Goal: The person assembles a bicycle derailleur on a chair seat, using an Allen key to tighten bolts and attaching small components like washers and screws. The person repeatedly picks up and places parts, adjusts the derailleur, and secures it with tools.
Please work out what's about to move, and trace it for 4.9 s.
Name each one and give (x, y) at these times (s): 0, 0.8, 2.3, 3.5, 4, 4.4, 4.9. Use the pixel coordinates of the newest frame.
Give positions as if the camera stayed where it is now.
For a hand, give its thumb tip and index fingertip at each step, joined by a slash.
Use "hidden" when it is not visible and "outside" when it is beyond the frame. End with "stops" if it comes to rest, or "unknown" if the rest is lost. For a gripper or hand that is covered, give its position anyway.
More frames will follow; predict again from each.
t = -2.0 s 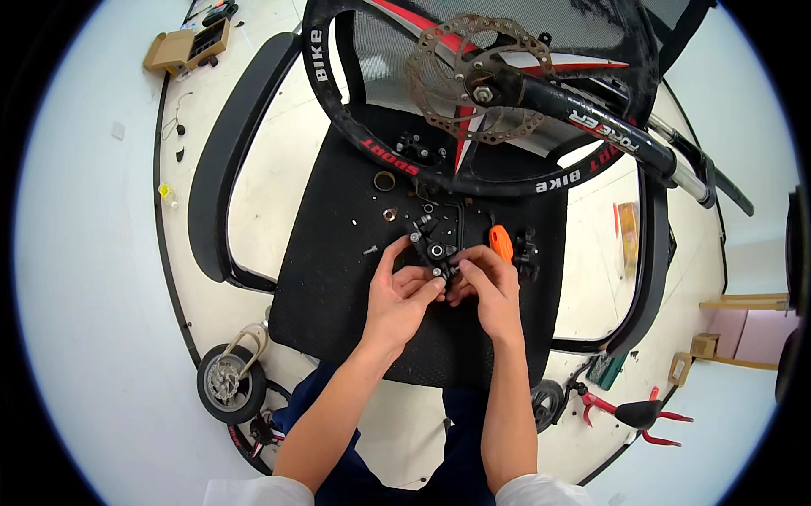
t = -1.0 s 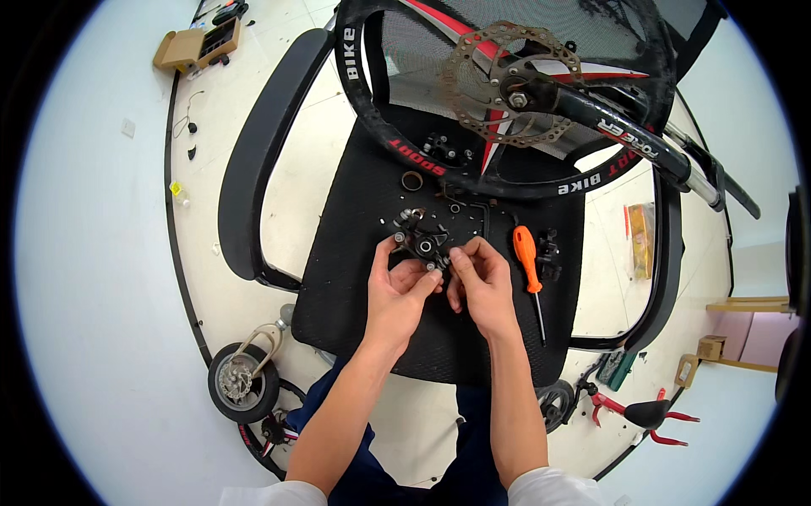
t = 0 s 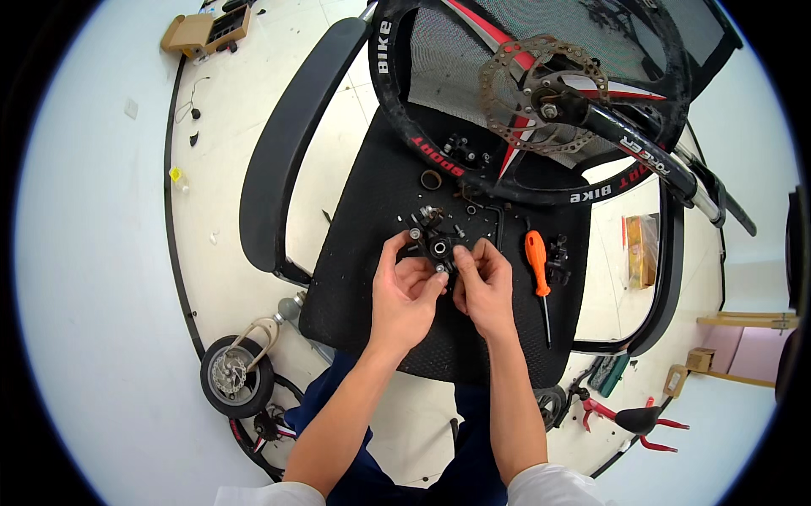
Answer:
black brake caliper with silver bolts: (436, 244) (447, 242) (419, 253) (420, 254) (417, 248) (412, 246) (407, 242)
large black Allen key: (501, 225) (501, 225) (496, 232) (496, 254) (489, 262) (482, 268) (466, 273)
left hand: (442, 276)/(417, 235) (452, 276)/(431, 235) (410, 281)/(406, 251) (426, 269)/(418, 256) (429, 262)/(419, 246) (432, 266)/(417, 247) (422, 266)/(408, 245)
right hand: (457, 250)/(463, 268) (472, 259)/(470, 259) (492, 255)/(502, 257) (472, 266)/(471, 258) (463, 268)/(468, 271) (474, 276)/(479, 249) (493, 274)/(497, 264)

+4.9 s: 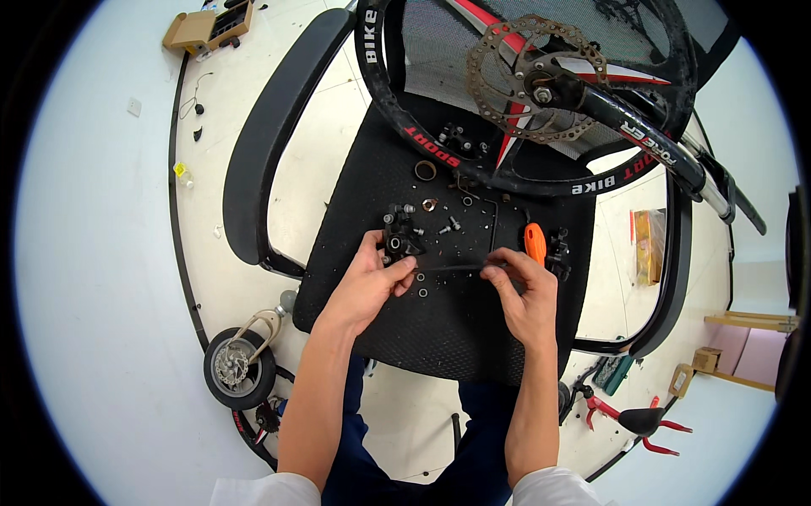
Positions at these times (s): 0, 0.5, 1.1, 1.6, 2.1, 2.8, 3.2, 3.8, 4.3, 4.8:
black brake caliper with silver bolts: (400, 235) (394, 230) (422, 237) (433, 244) (433, 241) (441, 245) (437, 241) (433, 241) (424, 247) (431, 255)
large black Allen key: (459, 267) (451, 263) (496, 252) (503, 254) (508, 237) (518, 244) (513, 245) (507, 243) (492, 262) (462, 281)
left hand: (415, 259)/(402, 238) (386, 231)/(393, 229) (411, 248)/(425, 244) (428, 266)/(423, 258) (433, 261)/(430, 254) (439, 267)/(433, 252) (435, 262)/(430, 251) (434, 261)/(428, 245) (426, 262)/(429, 241) (428, 272)/(430, 251)
right hand: (488, 268)/(492, 258) (485, 259)/(473, 268) (499, 248)/(494, 239) (510, 247)/(503, 246) (502, 246)/(498, 230) (487, 251)/(489, 249) (487, 252)/(484, 240) (480, 250)/(490, 230) (496, 261)/(487, 281) (467, 275)/(467, 300)

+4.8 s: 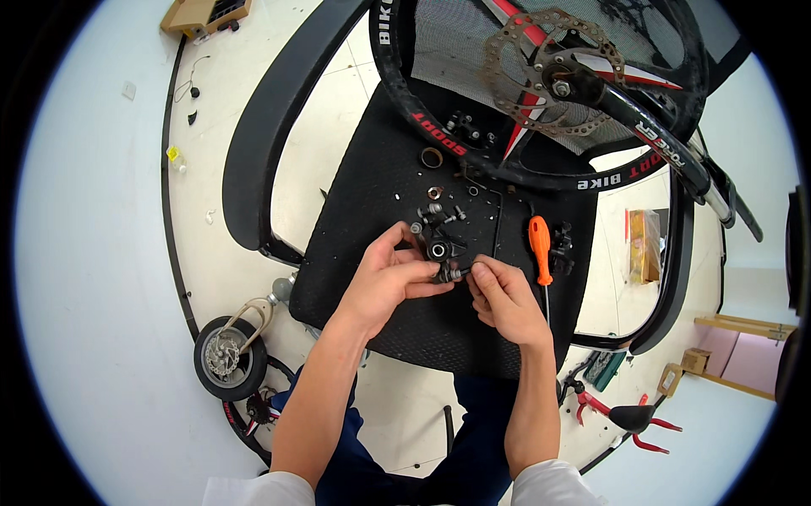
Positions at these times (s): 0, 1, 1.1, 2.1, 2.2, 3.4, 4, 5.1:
black brake caliper with silver bolts: (437, 244) (452, 270) (451, 272) (404, 302) (396, 386) outside outside outside
large black Allen key: (468, 272) (476, 309) (477, 308) (435, 289) (435, 357) outside outside outside
left hand: (434, 262)/(436, 240) (434, 279)/(452, 244) (431, 281)/(453, 250) (419, 319)/(401, 290) (437, 405)/(427, 371) outside outside outside
right hand: (474, 265)/(473, 291) (464, 256)/(465, 282) (464, 254)/(465, 281) (434, 295)/(440, 297) (442, 365)/(452, 364) outside outside outside

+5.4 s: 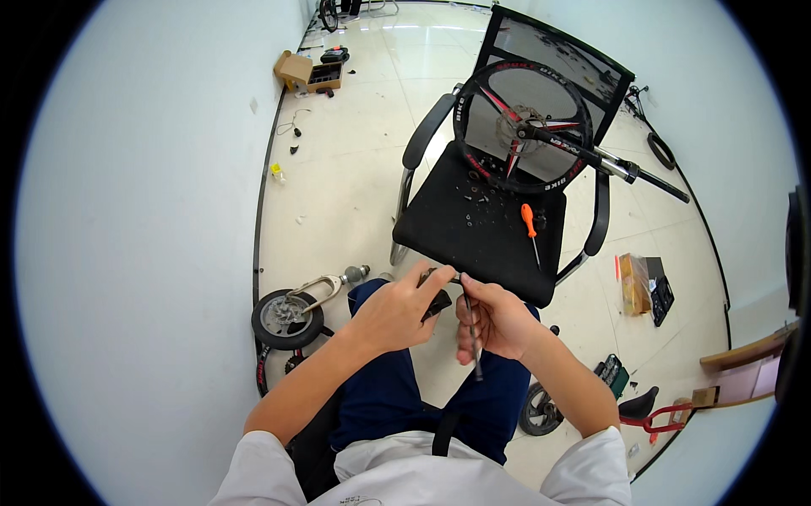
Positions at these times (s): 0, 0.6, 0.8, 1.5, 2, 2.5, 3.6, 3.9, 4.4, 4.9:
black brake caliper with silver bolts: (437, 299) (434, 308) (441, 328) (431, 301) (427, 289) (418, 300) (410, 356) (420, 362) (434, 340) (422, 333)
large black Allen key: (474, 331) (461, 304) (460, 306) (469, 299) (456, 326) (445, 311) (460, 347) (463, 358) (460, 339) (450, 329)
left hand: (434, 308)/(447, 268) (454, 327)/(458, 301) (454, 349)/(466, 324) (448, 331)/(456, 282) (420, 302)/(428, 254) (441, 318)/(447, 290) (433, 336)/(448, 358) (456, 345)/(442, 373) (439, 321)/(432, 348) (428, 316)/(421, 335)
right hand: (469, 272)/(469, 319) (497, 342)/(493, 337) (482, 363)/(470, 353) (470, 309)/(487, 303) (461, 269)/(455, 311) (487, 335)/(475, 335) (458, 336)/(486, 322) (466, 355)/(486, 330) (462, 333)/(487, 315) (448, 335)/(473, 321)

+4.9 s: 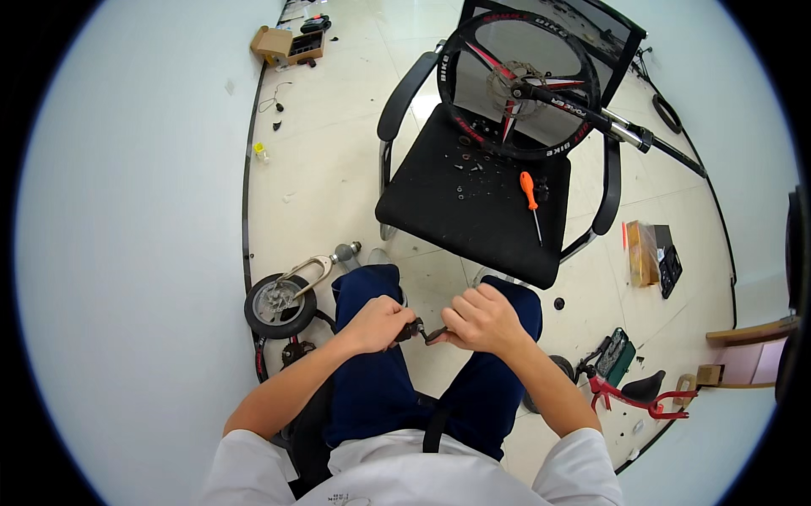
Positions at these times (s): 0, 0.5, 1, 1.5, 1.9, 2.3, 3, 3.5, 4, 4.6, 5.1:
black brake caliper with silver bolts: (408, 331) (433, 205) (451, 171) (462, 169) (463, 168) (464, 169) (467, 173) (451, 169) (441, 170) stops
large black Allen key: (435, 334) (497, 206) (506, 195) (506, 195) (506, 195) (506, 195) (506, 195) (506, 195) (477, 186) (467, 185) (454, 189)
left hand: (413, 313)/(408, 333) (427, 191)/(433, 197) (435, 160)/(447, 159) (439, 159)/(450, 162) (442, 164)/(446, 164) (444, 166)/(446, 165) (447, 168)/(449, 165) (459, 177)/(449, 161) (444, 163)/(440, 155) (457, 164)/(442, 163) (452, 157)/(444, 165)
right hand: (435, 335)/(462, 321) (496, 216)/(507, 219) (455, 189)/(463, 175) (472, 186)/(478, 171) (478, 181)/(484, 165) (482, 177)/(485, 165) (490, 174)/(486, 171) (491, 181)/(492, 183) (482, 192)/(483, 191) (462, 193)/(460, 201) (452, 195)/(451, 210)

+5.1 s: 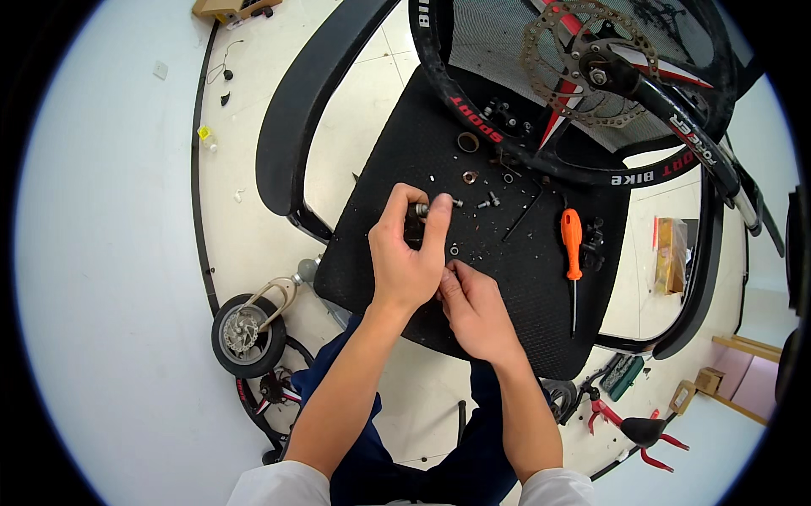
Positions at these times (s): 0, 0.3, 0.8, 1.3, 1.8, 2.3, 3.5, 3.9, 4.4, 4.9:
black brake caliper with silver bolts: (417, 224) (426, 241) (414, 224) (446, 245) (443, 252) hidden (448, 235) (456, 248) (413, 252) (443, 277)
large black Allen key: (445, 271) (429, 277) (449, 309) (468, 339) (443, 273) (456, 242) (459, 319) (468, 296) (476, 291) (460, 353)
left hand: (445, 200)/(429, 211) (425, 199)/(430, 218) (434, 204)/(433, 215) (465, 230)/(458, 229) (455, 211)/(457, 233) (496, 253)/(507, 266) (456, 222)/(451, 222) (475, 237)/(476, 243) (393, 209)/(411, 224) (453, 224)/(457, 252)
right hand: (443, 269)/(441, 289) (433, 284)/(440, 283) (447, 271)/(447, 286) (455, 270)/(443, 303) (489, 291)/(491, 273) (474, 298)/(463, 285) (445, 360)/(467, 355) (460, 258)/(485, 249) (507, 302)/(494, 332) (448, 398)/(482, 405)

